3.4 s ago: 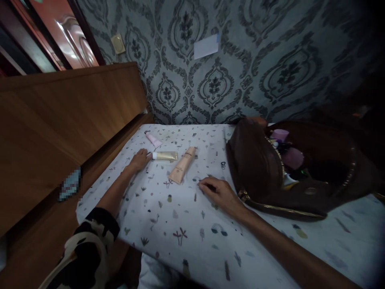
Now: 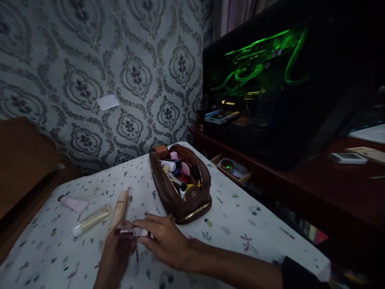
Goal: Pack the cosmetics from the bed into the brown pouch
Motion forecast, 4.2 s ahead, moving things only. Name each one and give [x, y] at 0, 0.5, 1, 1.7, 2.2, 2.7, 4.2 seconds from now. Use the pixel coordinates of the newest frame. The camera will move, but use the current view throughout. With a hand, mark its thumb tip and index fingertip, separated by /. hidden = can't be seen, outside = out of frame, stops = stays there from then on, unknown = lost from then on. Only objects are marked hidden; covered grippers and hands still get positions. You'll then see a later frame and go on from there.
small pink lip gloss tube: [131, 232] [155, 181] [176, 145] hidden hidden hidden hidden
left hand: [126, 226]/[130, 229] [138, 226]/[142, 238] [142, 229]/[146, 239] [145, 232]/[149, 244] [146, 236]/[149, 248] [147, 236]/[150, 249] [147, 234]/[149, 246]
right hand: [137, 240]/[128, 226] [162, 189]/[155, 179] [179, 147]/[181, 147] [176, 149]/[176, 150] [180, 154]/[183, 152] [181, 155]/[182, 155] [178, 172]/[174, 170]

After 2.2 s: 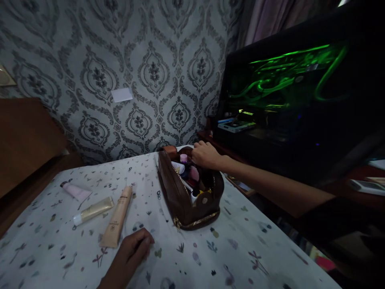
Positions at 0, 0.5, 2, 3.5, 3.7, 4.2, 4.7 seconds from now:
right hand: [191, 157]/[194, 156] [192, 158]/[192, 158] [189, 176]/[184, 172] [184, 172]/[180, 171] [187, 165]/[180, 164] [174, 242]/[160, 240] [132, 249]/[131, 248]

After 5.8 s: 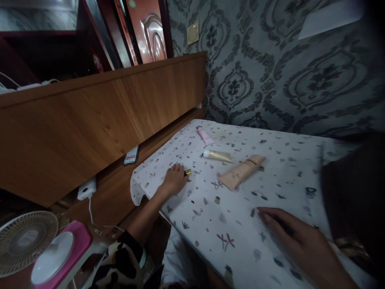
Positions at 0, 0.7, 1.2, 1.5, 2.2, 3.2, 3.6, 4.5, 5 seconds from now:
small black and gold bottle: [186, 173] [276, 210] [278, 206] [279, 206] [278, 209] [280, 219] [296, 216] outside outside
left hand: [188, 175]/[186, 168] [272, 215]/[274, 209] [272, 211]/[270, 203] [277, 211]/[273, 207] [279, 215]/[277, 207] [285, 228]/[271, 220] [292, 218]/[282, 216] outside outside
right hand: [263, 215]/[256, 214] [292, 207]/[273, 204] [297, 208]/[290, 214] [298, 208]/[293, 215] [299, 208]/[292, 217] [293, 218]/[290, 219] [310, 217]/[299, 215] [305, 212]/[300, 223] [299, 213]/[299, 228]

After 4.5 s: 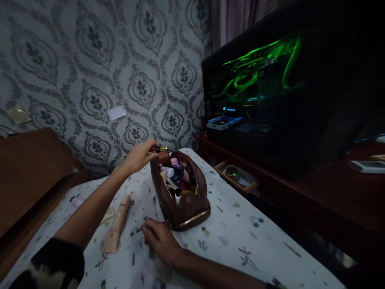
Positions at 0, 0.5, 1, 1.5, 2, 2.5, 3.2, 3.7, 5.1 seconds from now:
small black and gold bottle: [161, 149] [169, 158] [168, 161] [171, 163] hidden hidden hidden hidden hidden
left hand: [157, 154]/[157, 151] [164, 161]/[170, 160] [165, 165]/[170, 162] [169, 166]/[169, 164] [178, 166]/[178, 165] [170, 171]/[179, 168] [167, 171]/[174, 168] [168, 170]/[171, 168] [156, 154]/[159, 152]
right hand: [142, 228]/[144, 238] [141, 231]/[145, 243] [143, 235]/[146, 245] [141, 236]/[144, 248] stops

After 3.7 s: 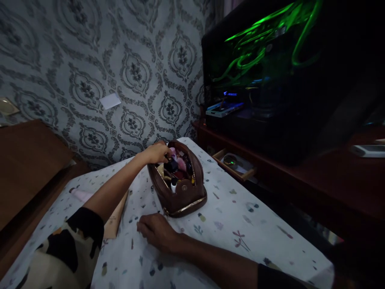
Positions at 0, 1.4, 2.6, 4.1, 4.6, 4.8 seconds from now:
pale gold tube with white cap: hidden hidden [91, 223] [125, 241] [122, 228] [118, 228]
left hand: [165, 160]/[169, 158] [152, 143]/[155, 142] [101, 220]/[101, 213] [133, 239]/[138, 231] [117, 195]/[127, 203] [120, 196]/[126, 197]
right hand: [139, 226]/[145, 237] [138, 225]/[144, 236] [134, 226]/[138, 236] [136, 226]/[143, 238] [126, 239]/[132, 209] [125, 238]/[129, 228]

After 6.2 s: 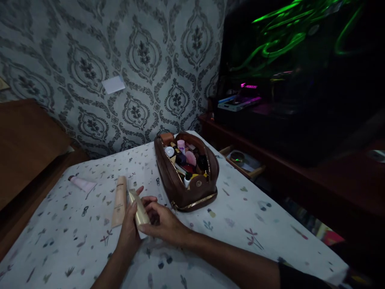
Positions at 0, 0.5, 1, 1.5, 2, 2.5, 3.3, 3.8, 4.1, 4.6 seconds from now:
pale gold tube with white cap: [139, 213] [143, 209] [150, 194] [191, 144] [185, 154] [185, 159] [187, 161] stops
left hand: [137, 197]/[140, 187] [134, 196]/[152, 196] unknown
right hand: [137, 230]/[142, 216] [136, 228]/[139, 211] [139, 214]/[142, 200] [190, 156]/[191, 137] [187, 159]/[182, 147] [186, 159]/[186, 156] [186, 150]/[188, 155] [158, 238]/[171, 242] [142, 219]/[151, 227] [131, 218]/[143, 225]

